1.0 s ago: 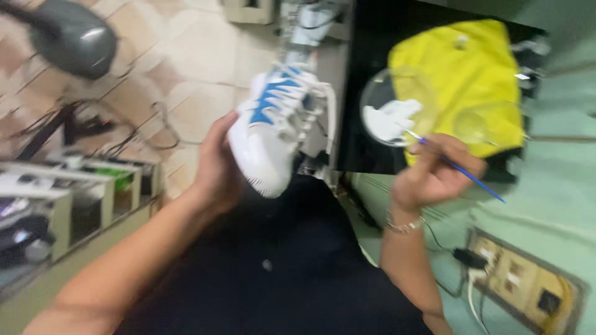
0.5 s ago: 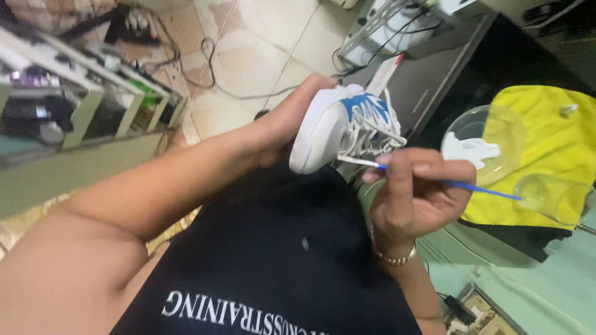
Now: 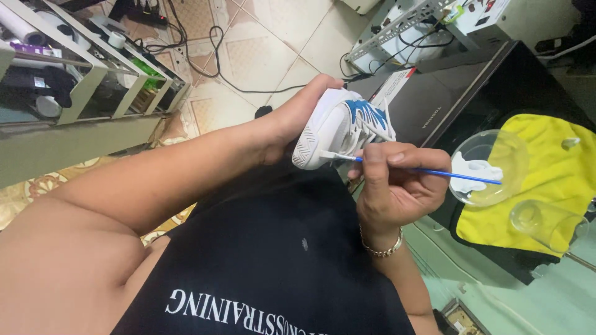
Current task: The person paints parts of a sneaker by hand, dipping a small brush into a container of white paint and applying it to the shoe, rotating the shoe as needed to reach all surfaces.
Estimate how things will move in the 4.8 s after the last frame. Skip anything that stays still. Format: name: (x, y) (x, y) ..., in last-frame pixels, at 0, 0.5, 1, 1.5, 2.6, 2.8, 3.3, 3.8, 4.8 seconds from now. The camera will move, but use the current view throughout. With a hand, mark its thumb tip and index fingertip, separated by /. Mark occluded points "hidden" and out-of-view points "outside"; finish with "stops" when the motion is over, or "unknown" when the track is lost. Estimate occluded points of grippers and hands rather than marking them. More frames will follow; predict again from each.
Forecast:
small blue paintbrush: (412, 168) (411, 172) (405, 178) (408, 167) (411, 173) (411, 175) (413, 172) (402, 175) (410, 185)
left hand: (339, 79)/(363, 118) (338, 81)/(364, 120) (337, 80)/(360, 120) (338, 82)/(364, 123) (337, 84)/(350, 118) (337, 84)/(352, 114) (336, 80)/(361, 119) (332, 77)/(361, 112) (326, 78)/(358, 111)
right hand: (374, 146)/(400, 158) (370, 147)/(397, 159) (365, 153)/(392, 163) (370, 145)/(393, 158) (372, 145)/(399, 157) (370, 149)/(400, 159) (377, 146)/(402, 160) (368, 151)/(397, 162) (369, 158)/(399, 169)

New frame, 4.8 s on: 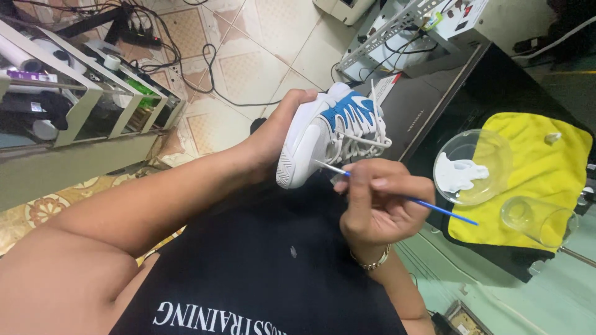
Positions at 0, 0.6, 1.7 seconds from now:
small blue paintbrush: (396, 193) (385, 200) (383, 196)
right hand: (356, 168)/(385, 177) (345, 177)/(373, 186) (347, 175)/(375, 184)

